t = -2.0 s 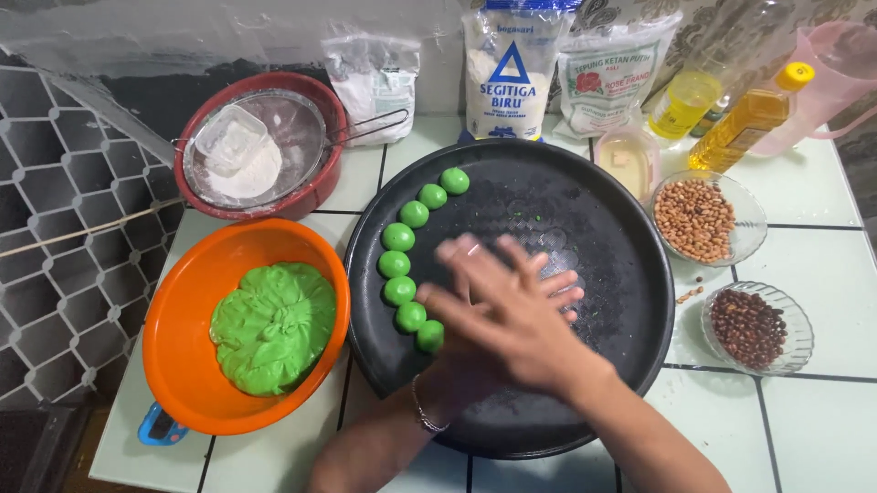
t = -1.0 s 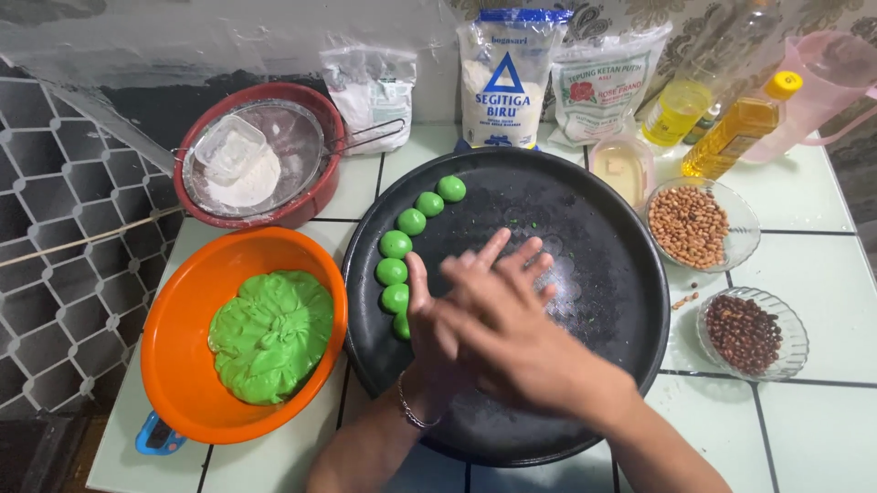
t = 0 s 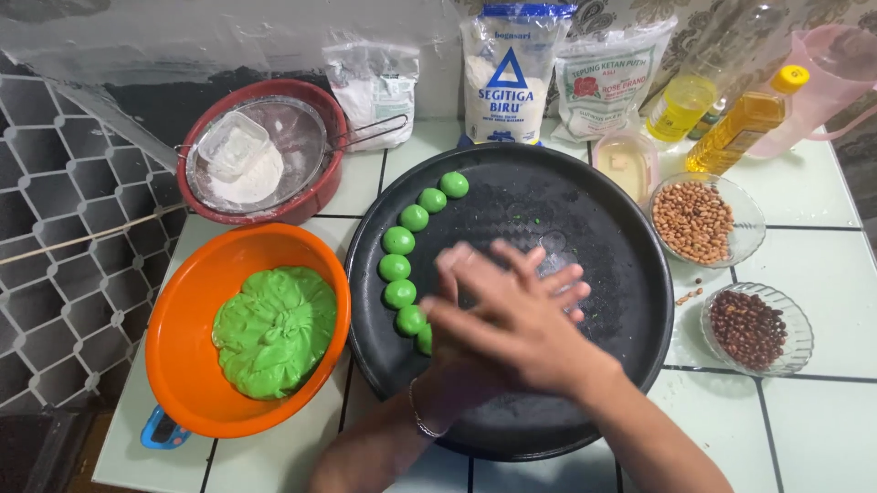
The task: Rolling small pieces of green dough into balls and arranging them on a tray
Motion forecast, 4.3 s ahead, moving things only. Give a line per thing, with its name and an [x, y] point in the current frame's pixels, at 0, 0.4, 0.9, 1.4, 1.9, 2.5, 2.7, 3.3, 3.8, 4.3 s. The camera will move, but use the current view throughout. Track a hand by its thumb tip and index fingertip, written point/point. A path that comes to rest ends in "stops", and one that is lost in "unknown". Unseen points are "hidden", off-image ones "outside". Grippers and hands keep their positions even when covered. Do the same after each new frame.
small green dough ball: hidden hidden hidden [498, 321] [475, 328] hidden hidden hidden hidden hidden
left hand: [519, 377]/[546, 306] [436, 267]/[494, 228] [441, 257]/[519, 236] [441, 289]/[518, 239] [410, 252]/[509, 226] [442, 267]/[537, 250] [413, 250]/[502, 234] [453, 260]/[531, 238] [439, 263]/[538, 247] [418, 256]/[507, 245]
right hand: [460, 336]/[423, 314] [466, 321]/[429, 299] [474, 339]/[444, 294] [474, 365]/[443, 309] [470, 347]/[426, 326] [452, 335]/[419, 327] [474, 337]/[455, 282] [459, 367]/[414, 336] [448, 346]/[404, 335] [461, 321]/[435, 284]

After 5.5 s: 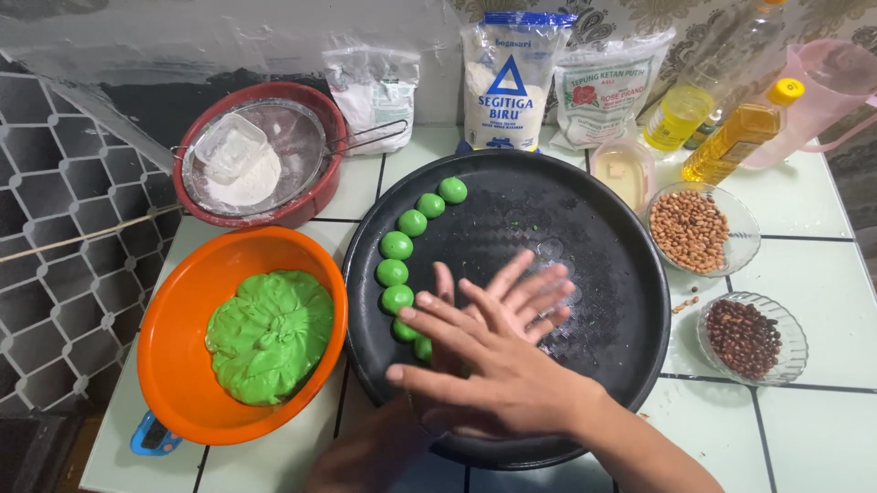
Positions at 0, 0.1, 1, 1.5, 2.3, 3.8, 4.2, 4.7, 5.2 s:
small green dough ball: hidden hidden [487, 339] [495, 318] [496, 316] hidden hidden [494, 320] [491, 308]
left hand: [435, 270]/[526, 245] [438, 282]/[530, 260] [422, 256]/[520, 237] [435, 251]/[517, 250] [440, 251]/[539, 239] [451, 261]/[528, 238] [435, 254]/[524, 231] [437, 252]/[534, 233] [425, 244]/[517, 218]
right hand: [440, 392]/[401, 364] [452, 359]/[423, 330] [454, 353]/[434, 297] [474, 321]/[448, 272] [464, 329]/[454, 270] [457, 332]/[422, 309] [449, 339]/[425, 296] [465, 328]/[448, 270] [471, 335]/[438, 294]

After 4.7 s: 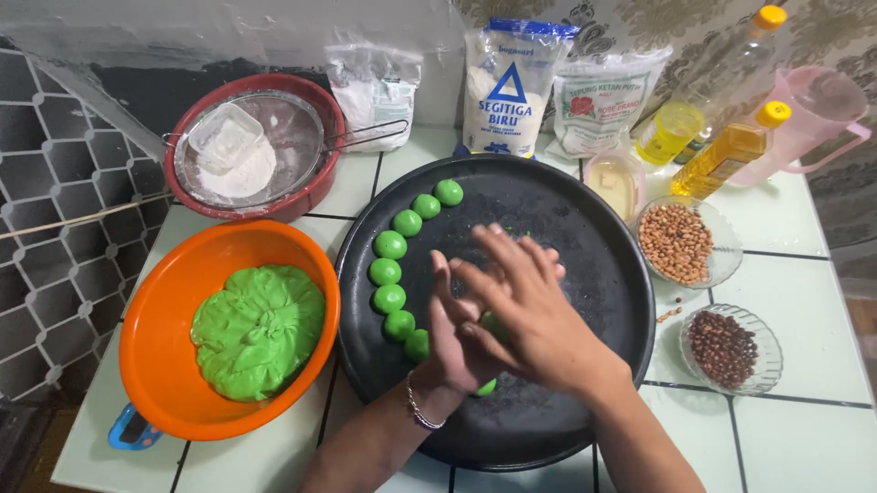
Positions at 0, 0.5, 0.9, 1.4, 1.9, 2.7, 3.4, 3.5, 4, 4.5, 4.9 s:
small green dough ball: [492, 325] [490, 313] [495, 306] hidden hidden hidden hidden hidden [513, 329] [494, 324] hidden
left hand: [438, 255]/[533, 241] [427, 246]/[518, 225] [417, 243]/[516, 221] [435, 251]/[525, 232] [436, 253]/[538, 239] [447, 261]/[528, 245] [424, 248]/[524, 230] [425, 254]/[522, 235] [452, 252]/[545, 244] [420, 246]/[505, 219] [432, 248]/[528, 231]
right hand: [463, 332]/[449, 274] [470, 339]/[439, 297] [477, 336]/[452, 296] [468, 366]/[428, 324] [468, 339]/[446, 302] [459, 336]/[452, 273] [455, 380]/[437, 315] [460, 347]/[448, 283] [481, 335]/[474, 284] [472, 371]/[442, 312] [474, 350]/[445, 307]

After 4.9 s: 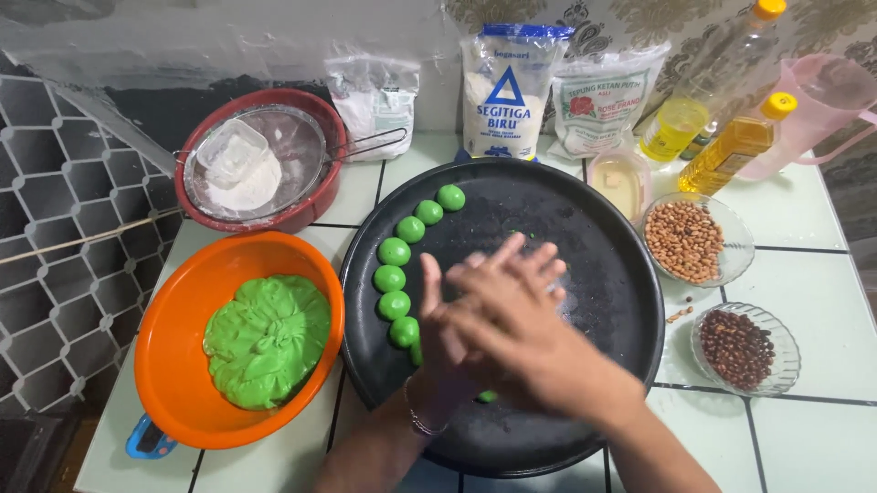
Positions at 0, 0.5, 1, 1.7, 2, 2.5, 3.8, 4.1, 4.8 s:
left hand: [430, 254]/[526, 233] [424, 260]/[524, 233] [439, 265]/[534, 247] [419, 262]/[505, 234] [428, 261]/[510, 240] [430, 260]/[523, 240] [439, 266]/[535, 243] [432, 253]/[534, 237] [482, 305]/[495, 256]
right hand: [473, 355]/[441, 312] [448, 376]/[405, 351] [458, 353]/[420, 343] [465, 382]/[437, 327] [478, 343]/[468, 277] [463, 342]/[447, 303] [455, 401]/[417, 357] [483, 369]/[448, 310] [478, 343]/[463, 295]

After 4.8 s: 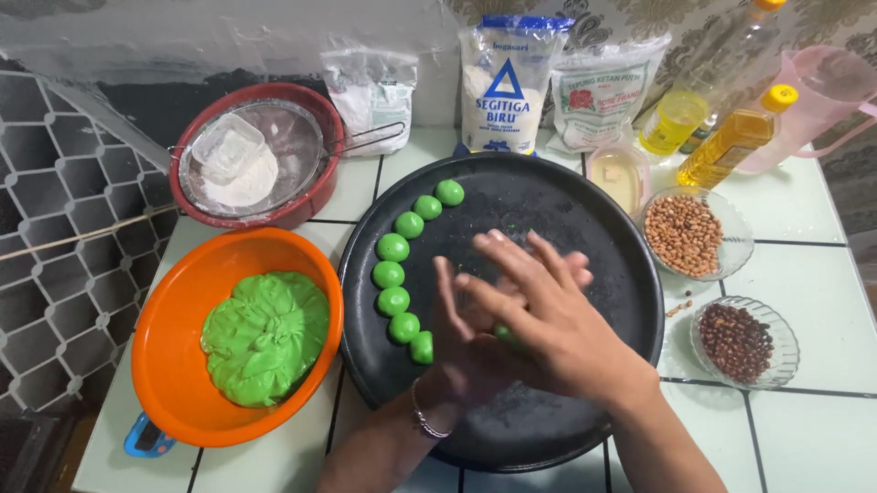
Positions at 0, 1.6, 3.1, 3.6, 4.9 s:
small green dough ball: [506, 333] hidden [529, 332] [518, 317] hidden
left hand: [480, 303]/[493, 254] [431, 261]/[556, 252] [440, 270]/[559, 265] [415, 263]/[529, 248] [424, 265]/[545, 249]
right hand: [477, 342]/[461, 293] [480, 347]/[460, 300] [486, 339]/[478, 285] [483, 360]/[459, 302] [457, 411]/[409, 389]

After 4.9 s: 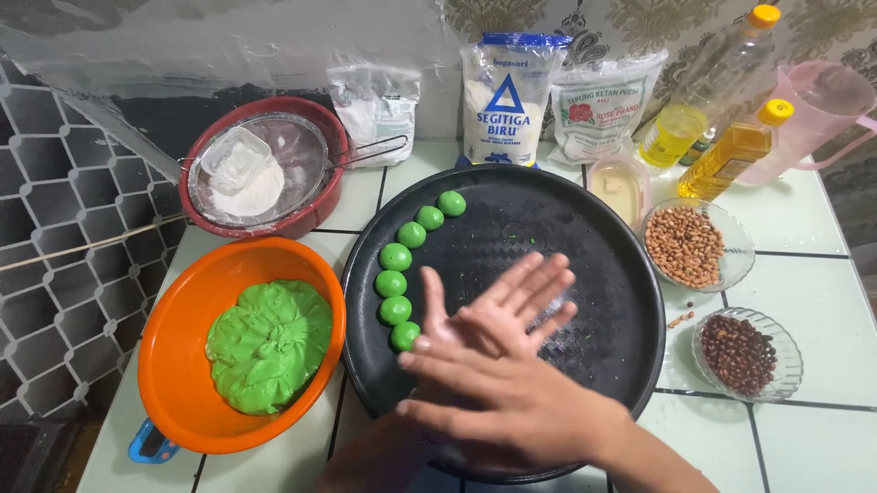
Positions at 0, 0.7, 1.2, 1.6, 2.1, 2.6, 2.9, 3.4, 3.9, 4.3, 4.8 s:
left hand: [426, 270]/[546, 256] [423, 261]/[541, 251] [436, 271]/[553, 260] [434, 268]/[543, 252] [449, 278]/[560, 269] [438, 271]/[553, 271] [460, 291]/[564, 279] [433, 272]/[554, 263] [432, 270]/[558, 267] [425, 265]/[547, 258] [428, 270]/[544, 254]
right hand: [457, 416]/[410, 394] [481, 403]/[446, 337] [466, 428]/[419, 377] [466, 417]/[412, 374] [456, 385]/[417, 354] [492, 346]/[461, 306] [464, 371]/[419, 354] [478, 350]/[445, 316] [480, 378]/[450, 324] [469, 364]/[443, 316] [460, 404]/[413, 375]

